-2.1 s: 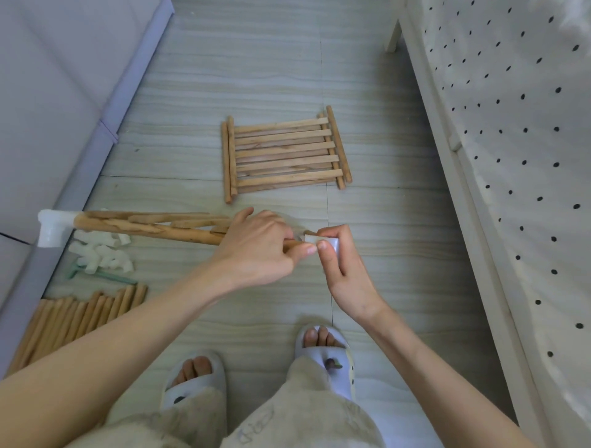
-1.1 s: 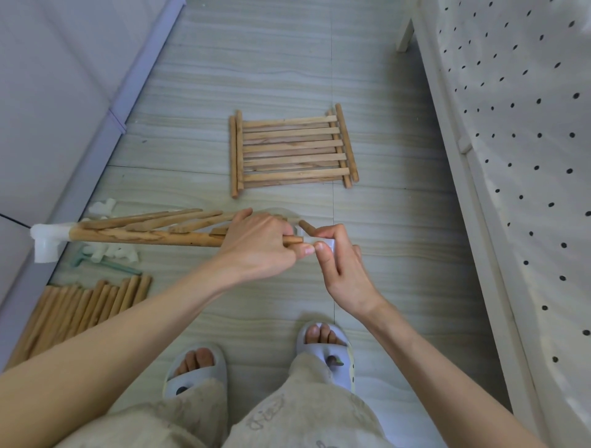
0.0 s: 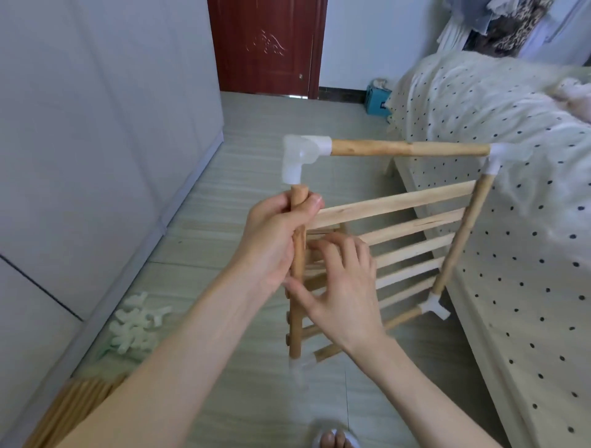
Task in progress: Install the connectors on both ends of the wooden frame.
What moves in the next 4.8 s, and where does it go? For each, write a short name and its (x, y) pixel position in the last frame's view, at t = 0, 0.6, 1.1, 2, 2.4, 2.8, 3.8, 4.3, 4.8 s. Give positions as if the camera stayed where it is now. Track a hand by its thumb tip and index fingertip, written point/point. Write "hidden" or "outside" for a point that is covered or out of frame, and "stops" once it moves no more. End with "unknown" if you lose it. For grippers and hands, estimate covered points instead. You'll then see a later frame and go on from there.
slatted wooden frame with white corner connectors: (388, 240) (363, 257) (321, 323) (334, 341) (335, 350) (342, 354) (318, 377) (322, 367) (323, 367)
left hand: (321, 205)/(318, 214) (276, 161)/(256, 125) (243, 234)/(249, 243) (210, 281)/(216, 307) (210, 287)/(222, 315) (206, 294)/(221, 323) (214, 321)/(210, 340) (208, 328)/(208, 345) (229, 309)/(228, 328)
right hand: (288, 267)/(313, 252) (347, 218)/(338, 207) (277, 268)/(294, 288) (242, 334)/(250, 332) (247, 342)/(252, 342) (243, 349)/(251, 347) (244, 353)/(249, 354) (244, 363)/(249, 366) (243, 358)/(251, 358)

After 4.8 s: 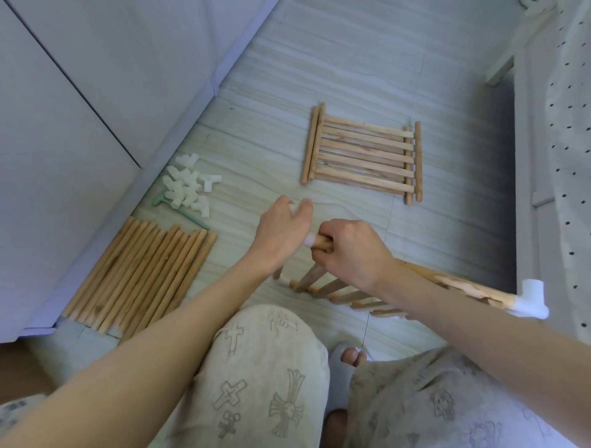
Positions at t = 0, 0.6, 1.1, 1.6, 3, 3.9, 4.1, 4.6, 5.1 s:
slatted wooden frame with white corner connectors: (402, 279) (396, 289) (385, 276) (391, 173) (333, 258) (332, 246) (332, 247) (331, 249) (333, 242)
left hand: (307, 195)/(302, 214) (316, 198)/(328, 205) (304, 166)/(330, 182) (305, 187)/(322, 178) (271, 241)/(280, 240) (284, 214)/(273, 197) (293, 186)/(286, 161) (288, 191)/(293, 158) (280, 255)/(271, 231)
right hand: (314, 247)/(324, 250) (313, 259)/(329, 246) (320, 232)/(340, 223) (333, 241)/(347, 209) (400, 252)/(396, 256) (395, 237)/(401, 241) (400, 202)/(406, 203) (399, 205)/(395, 212) (375, 278)/(387, 258)

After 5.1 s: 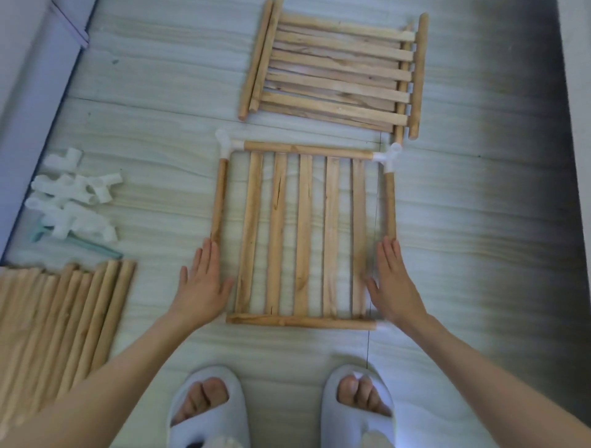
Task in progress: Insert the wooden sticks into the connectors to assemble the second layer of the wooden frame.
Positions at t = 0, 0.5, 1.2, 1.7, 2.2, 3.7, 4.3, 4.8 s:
slatted wooden frame with white corner connectors: (303, 233) (303, 208) (302, 203) stops
round wooden stick: hidden hidden hidden hidden hidden hidden (23, 258) (169, 111)
round wooden stick: hidden hidden hidden hidden hidden (9, 326) (2, 258) (183, 177)
left hand: (229, 272)/(210, 239) (225, 243)/(214, 217) (194, 287)/(192, 253) (101, 345)/(75, 320) (38, 328)/(12, 309) (52, 308)/(9, 296) (25, 202)/outside (207, 18)/outside
right hand: (370, 272)/(383, 239) (368, 248)/(386, 208) (254, 268)/(254, 239) (192, 299)/(191, 257) (194, 296)/(202, 256) (197, 301)/(200, 259) (89, 285)/(124, 235) (187, 216)/(222, 198)

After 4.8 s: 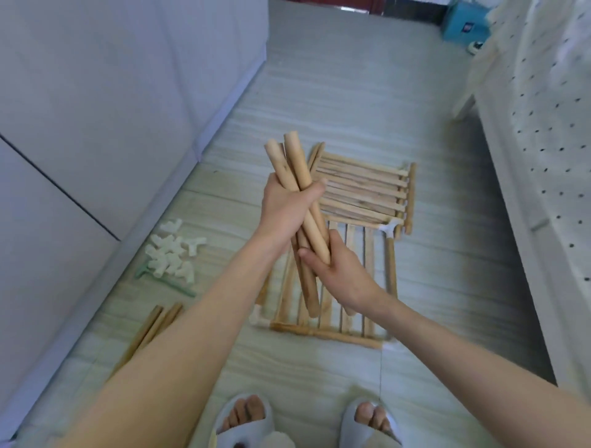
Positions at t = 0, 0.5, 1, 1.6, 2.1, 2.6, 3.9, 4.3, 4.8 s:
slatted wooden frame with white corner connectors: (328, 282) (328, 282) (328, 282) (328, 282) (328, 282) (328, 282) (336, 272) (369, 280) (390, 270)
round wooden stick: (311, 208) (458, 277) (465, 336) (448, 344) (441, 201) stops
round wooden stick: (300, 205) (310, 304) (301, 298) (308, 302) (321, 304) (312, 266) (261, 321) (387, 386) (435, 370)
round wooden stick: hidden hidden (287, 303) (291, 307) (305, 309) (219, 297) (188, 314) (278, 300) (301, 296)
round wooden stick: (297, 231) (298, 294) (290, 295) (294, 300) (308, 303) (223, 295) (192, 311) (275, 304) (302, 291)
left hand: (325, 179)/(304, 169) (295, 249)/(287, 252) (276, 252)/(271, 258) (281, 255)/(277, 265) (310, 258)/(303, 262) (238, 255)/(234, 263) (200, 267)/(203, 282) (273, 309)/(278, 306) (330, 304)/(354, 291)
right hand: (299, 247)/(310, 243) (430, 282)/(416, 298) (428, 329)/(421, 340) (413, 346)/(409, 351) (357, 336)/(353, 335) (286, 296)/(286, 294) (265, 333)/(271, 332) (367, 387)/(360, 382) (399, 361)/(393, 364)

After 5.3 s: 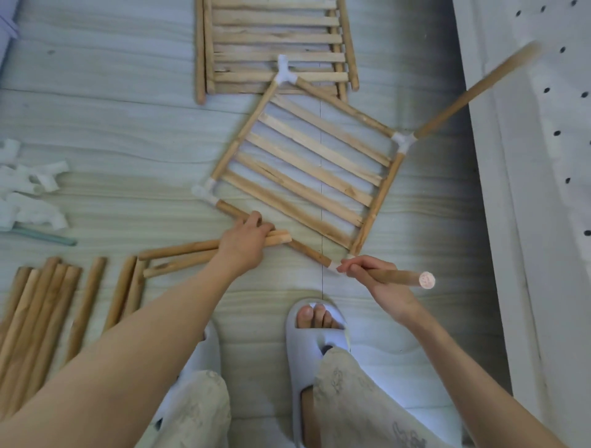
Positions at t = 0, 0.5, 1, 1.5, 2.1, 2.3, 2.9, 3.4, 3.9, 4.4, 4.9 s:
slatted wooden frame with white corner connectors: (307, 168) (273, 182) (273, 182) (276, 181) (276, 181) (276, 181) (276, 181) (276, 181) (322, 183) (329, 183) (305, 176)
round wooden stick: (390, 276) (412, 248) (412, 254) (372, 42) stops
round wooden stick: (214, 256) (189, 279) (198, 283) (221, 226) (214, 181) (199, 177) (159, 238) (169, 263) (328, 303) (357, 303) (367, 292)
round wooden stick: (212, 245) (189, 269) (198, 272) (235, 228) (122, 167) (94, 173) (57, 232) (70, 259) (201, 224) (225, 231) (214, 245)
left hand: (257, 241)/(271, 224) (230, 261)/(241, 249) (238, 258)/(244, 249) (247, 184)/(257, 190) (118, 109)/(143, 120) (82, 105)/(106, 122) (24, 167)/(59, 178) (72, 215)/(83, 207) (239, 235)/(273, 212) (269, 235)/(286, 225) (256, 245)/(276, 229)
right hand: (349, 265)/(339, 271) (387, 224)/(379, 252) (378, 229)/(370, 257) (277, 264)/(277, 249) (196, 205)/(200, 205) (184, 203)/(184, 203) (157, 257)/(162, 251) (173, 262)/(174, 259) (296, 293)/(283, 298) (325, 301)/(312, 312) (331, 292)/(323, 299)

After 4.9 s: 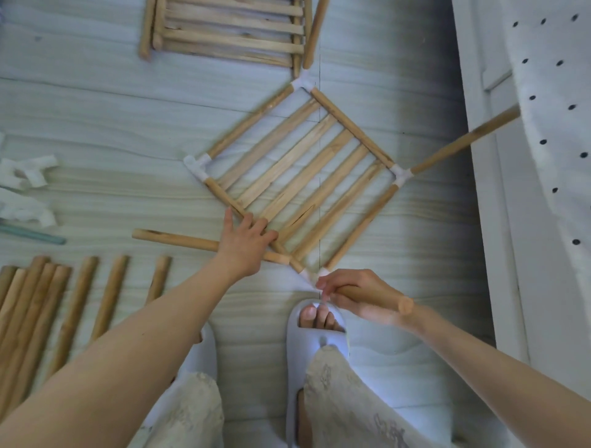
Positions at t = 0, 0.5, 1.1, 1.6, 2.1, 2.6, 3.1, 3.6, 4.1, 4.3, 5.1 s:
slatted wooden frame with white corner connectors: (305, 177) (280, 174) (267, 172) stops
round wooden stick: (368, 296) (425, 243) (413, 236) (414, 241) (414, 241) (414, 241) (414, 241) (414, 241) (414, 241) (414, 241) hidden
round wooden stick: (211, 246) (226, 263) (205, 263) (176, 210) (73, 231) (82, 239) (127, 255) (137, 248) (160, 212) (170, 215) (170, 215)
left hand: (254, 246)/(274, 230) (254, 263)/(290, 239) (241, 267)/(281, 244) (187, 170)/(199, 169) (45, 185)/(67, 195) (72, 194)/(91, 203) (142, 216)/(155, 231) (156, 212)/(156, 254) (184, 188)/(170, 217) (183, 228)/(168, 205) (50, 207)/(55, 195)
right hand: (330, 295)/(323, 303) (394, 224)/(388, 244) (381, 222)/(379, 243) (349, 260)/(349, 280) (263, 280)/(251, 242) (264, 282)/(251, 242) (264, 284)/(251, 242) (265, 284)/(251, 243) (268, 267)/(261, 229) (259, 256)/(250, 223) (223, 240)/(216, 224)

